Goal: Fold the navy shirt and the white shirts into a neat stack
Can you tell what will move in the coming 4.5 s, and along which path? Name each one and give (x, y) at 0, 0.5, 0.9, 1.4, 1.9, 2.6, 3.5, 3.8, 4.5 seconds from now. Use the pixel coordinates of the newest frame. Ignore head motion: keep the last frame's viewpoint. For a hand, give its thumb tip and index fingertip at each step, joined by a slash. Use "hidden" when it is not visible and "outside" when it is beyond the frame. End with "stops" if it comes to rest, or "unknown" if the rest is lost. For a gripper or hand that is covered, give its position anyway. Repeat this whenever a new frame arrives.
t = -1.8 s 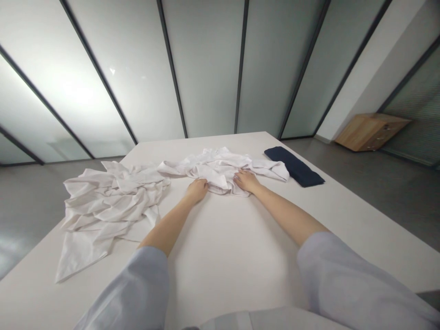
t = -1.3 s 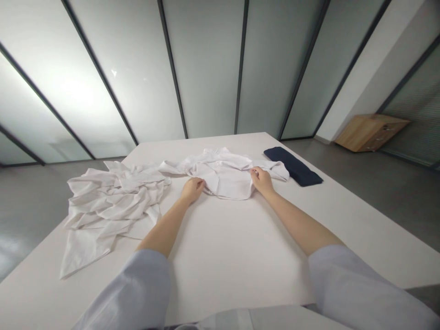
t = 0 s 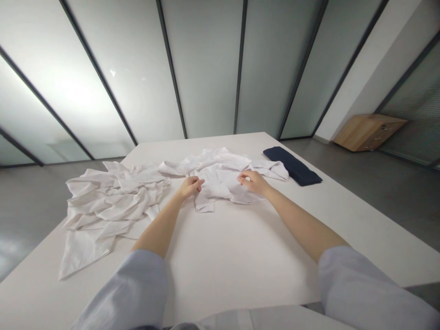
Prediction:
white button-up shirt: (220, 174) (220, 168) (221, 168) (221, 170) (222, 174) (221, 174) (222, 186) (223, 190) (223, 197)
left hand: (204, 181)/(200, 189) (207, 183)/(205, 188) (200, 165)/(199, 179) (217, 182)/(217, 179) (218, 189)/(213, 196) (207, 180)/(210, 182) (208, 189)/(202, 181) (203, 186)/(198, 183) (208, 190)/(202, 182)
right hand: (237, 180)/(238, 184) (237, 184)/(235, 186) (240, 172)/(237, 175) (227, 189)/(221, 183) (241, 172)/(239, 174) (236, 176)/(234, 175) (239, 186)/(241, 179) (240, 192)/(244, 189) (238, 184)/(240, 176)

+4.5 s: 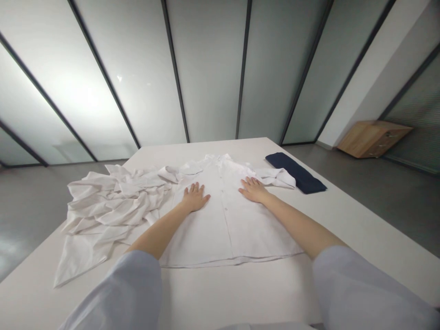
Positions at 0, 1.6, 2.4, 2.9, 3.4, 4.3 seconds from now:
white button-up shirt: (224, 204) (225, 218) (226, 221) (227, 225) (225, 220) (224, 213)
left hand: (209, 196)/(203, 187) (206, 193)/(200, 184) (212, 186)/(209, 176) (215, 195)/(206, 180) (217, 189)/(205, 176) (217, 187)/(211, 178)
right hand: (239, 190)/(241, 182) (253, 168)/(253, 169) (233, 180)/(232, 170) (230, 179)/(233, 175) (219, 177)/(224, 177) (230, 186)/(232, 179)

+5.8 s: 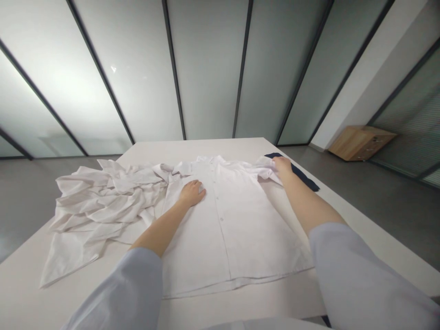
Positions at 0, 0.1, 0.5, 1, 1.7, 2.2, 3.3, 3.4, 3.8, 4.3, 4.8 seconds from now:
left hand: (204, 190)/(202, 185) (204, 190)/(202, 185) (204, 183)/(205, 183) (203, 188)/(207, 184) (200, 190)/(198, 186) (191, 177)/(195, 176) unknown

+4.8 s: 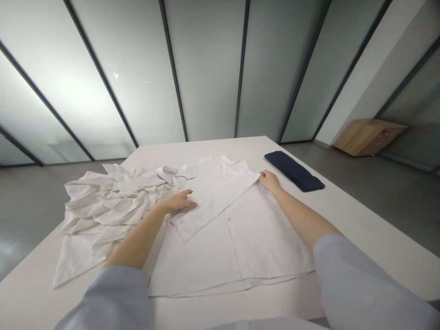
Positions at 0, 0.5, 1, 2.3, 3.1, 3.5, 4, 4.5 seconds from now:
left hand: (197, 205)/(194, 196) (193, 203)/(193, 190) (208, 194)/(207, 187) (208, 198)/(205, 188) (207, 197)/(202, 187) (203, 184)/(197, 184) (210, 172)/(204, 161) (212, 187)/(212, 178)
right hand: (262, 176)/(259, 175) (262, 178)/(260, 178) (267, 176)/(262, 174) (245, 183)/(244, 181) (246, 186)/(244, 182) (246, 187)/(245, 184) (244, 184)/(241, 181) (240, 174)/(237, 175)

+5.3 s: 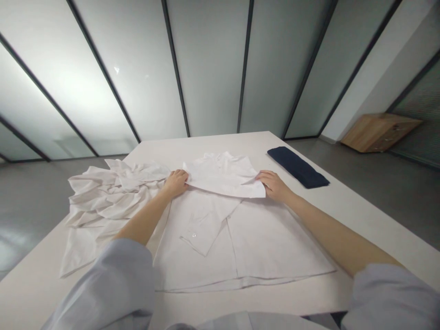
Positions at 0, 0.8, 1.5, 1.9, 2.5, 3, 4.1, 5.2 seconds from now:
white button-up shirt: (228, 204) (227, 204) (227, 204) (227, 204) (226, 205) (226, 215) (227, 226) (226, 226)
left hand: (185, 184)/(188, 181) (185, 186)/(193, 180) (192, 176)/(191, 172) (181, 186)/(187, 182) (202, 179)/(199, 173) (205, 189)/(200, 180) (208, 166)/(207, 165) (213, 174)/(209, 167)
right hand: (261, 185)/(252, 185) (254, 191)/(255, 191) (276, 198)/(273, 196) (274, 204)/(268, 199) (251, 180)/(249, 175) (245, 192)/(244, 183) (234, 165)/(233, 165) (221, 173)/(226, 167)

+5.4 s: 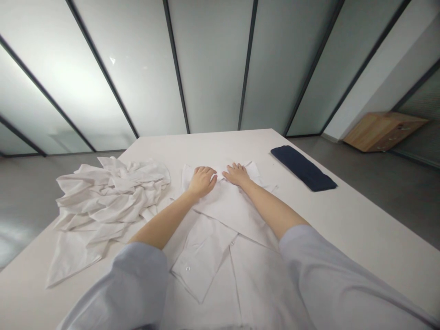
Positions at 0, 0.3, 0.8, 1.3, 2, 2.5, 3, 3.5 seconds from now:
white button-up shirt: (226, 228) (226, 226) (225, 213) (226, 196) (225, 192) stops
left hand: (216, 176)/(216, 174) (210, 185)/(205, 179) (211, 180)/(206, 173) (216, 188)/(208, 178) (205, 201)/(203, 195) (203, 209)/(202, 197) (201, 211)/(200, 200) (200, 210)/(199, 199)
right hand: (223, 173)/(227, 168) (233, 172)/(234, 167) (234, 188)/(236, 179) (235, 176)/(236, 167) (251, 208)/(246, 200) stops

